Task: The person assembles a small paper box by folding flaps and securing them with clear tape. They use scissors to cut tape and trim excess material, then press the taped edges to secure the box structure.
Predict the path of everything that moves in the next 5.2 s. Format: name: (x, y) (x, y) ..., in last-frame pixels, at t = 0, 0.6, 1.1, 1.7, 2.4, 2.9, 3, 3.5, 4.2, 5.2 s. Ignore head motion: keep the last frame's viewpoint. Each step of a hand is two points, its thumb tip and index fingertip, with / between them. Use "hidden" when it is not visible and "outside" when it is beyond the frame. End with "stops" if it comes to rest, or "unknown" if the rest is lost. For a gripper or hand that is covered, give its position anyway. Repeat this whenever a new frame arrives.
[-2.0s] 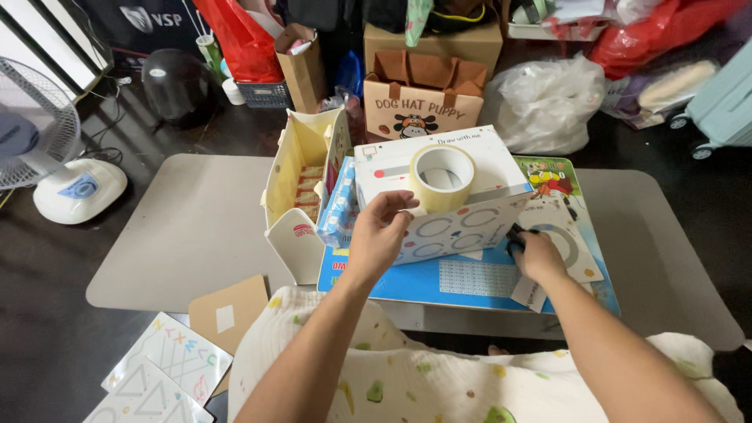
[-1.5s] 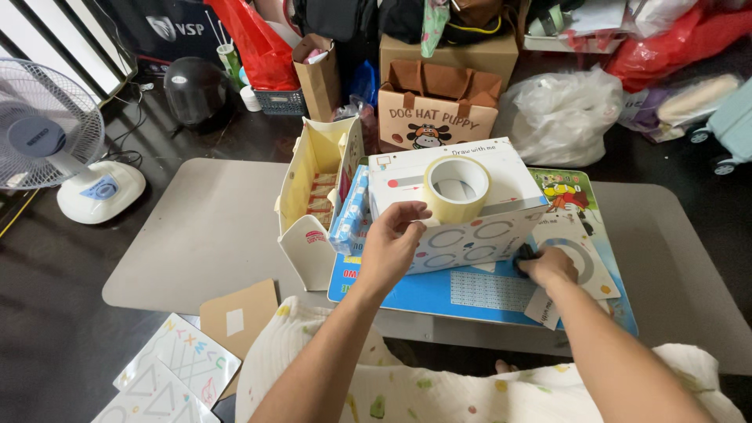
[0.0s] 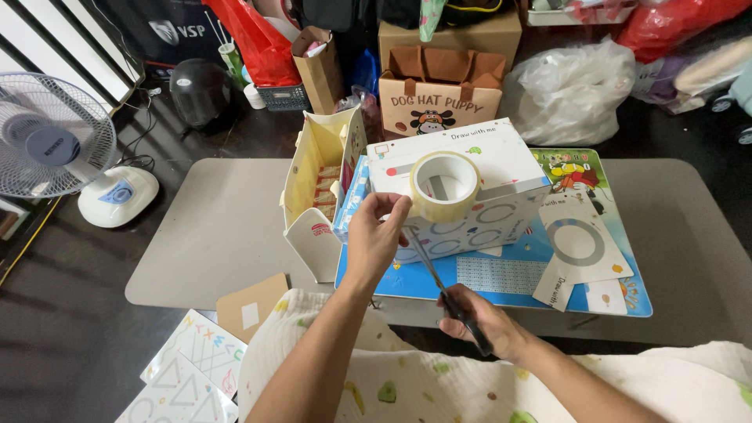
black-handled scissors: (444, 291) (446, 277) (439, 278) (451, 259) (460, 240) (440, 227) (440, 227) (541, 133) (499, 119) (403, 166)
roll of clear tape: (444, 186) (447, 185) (446, 182) (447, 176) (457, 173) (448, 164) (448, 164) (448, 164) (473, 150) (492, 145)
left hand: (407, 199)/(403, 204) (406, 209)/(400, 206) (410, 198)/(405, 199) (408, 173)/(409, 176) (406, 180)/(407, 182) (394, 181)/(391, 171) (396, 185)/(391, 171) (394, 177)/(388, 167) (360, 199)/(365, 195) (380, 207)/(333, 197)
right hand: (440, 323)/(442, 310) (474, 310)/(433, 292) (437, 312)/(433, 301) (452, 298)/(428, 289) (474, 263)/(438, 276) (448, 249)/(434, 262) (451, 251)/(434, 263) (489, 176)/(529, 141) (487, 152)/(514, 120) (435, 190)/(437, 176)

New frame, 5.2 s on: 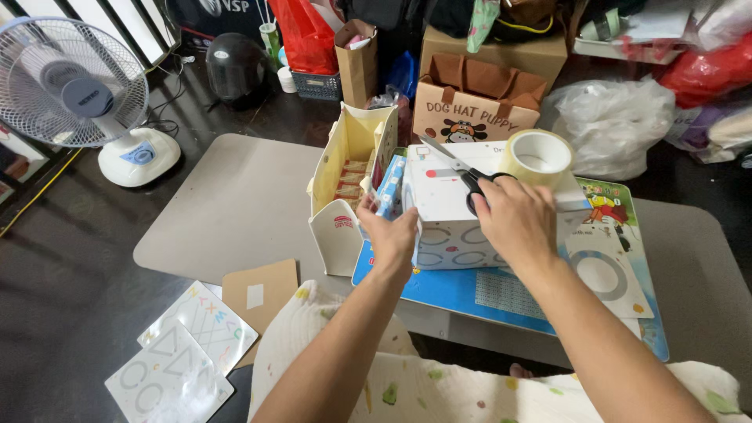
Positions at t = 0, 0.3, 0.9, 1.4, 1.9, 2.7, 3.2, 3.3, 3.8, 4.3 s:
black-handled scissors: (463, 169) (489, 175) stops
white printed paper box: (488, 206) (502, 215) (507, 213) (501, 215) (496, 208) (499, 203) (504, 206) stops
short strip of clear tape: hidden hidden hidden hidden hidden hidden hidden hidden (550, 243) (581, 222)
left hand: (415, 206)/(369, 189) (439, 230)/(395, 207) (432, 218)/(396, 196) (473, 222)/(408, 185) (446, 222)/(391, 168) (444, 214)/(391, 157) (447, 206)/(418, 165) (471, 225)/(458, 198) (547, 230)/(545, 225) (575, 222)/(572, 207)
right hand: (477, 198)/(481, 185) (449, 253)/(445, 226) (479, 257)/(486, 234) (502, 241)/(539, 197) (571, 205)/(572, 200) (557, 223)/(577, 202) (589, 211)/(603, 195) (575, 222)/(578, 209) (559, 248)/(554, 249) (580, 232)/(579, 234)

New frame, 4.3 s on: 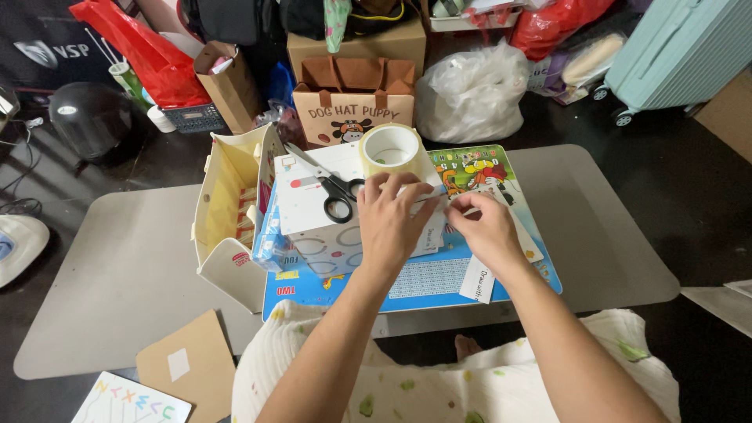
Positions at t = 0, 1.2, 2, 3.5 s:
roll of clear tape: (391, 154) (391, 154) (391, 154) (385, 194)
left hand: (433, 203)/(426, 191) (434, 204)/(430, 199) (435, 207)/(431, 191) (365, 232)/(322, 169)
right hand: (446, 209)/(448, 210) (449, 203)/(449, 190) (446, 201)/(440, 188) (418, 230)/(417, 208)

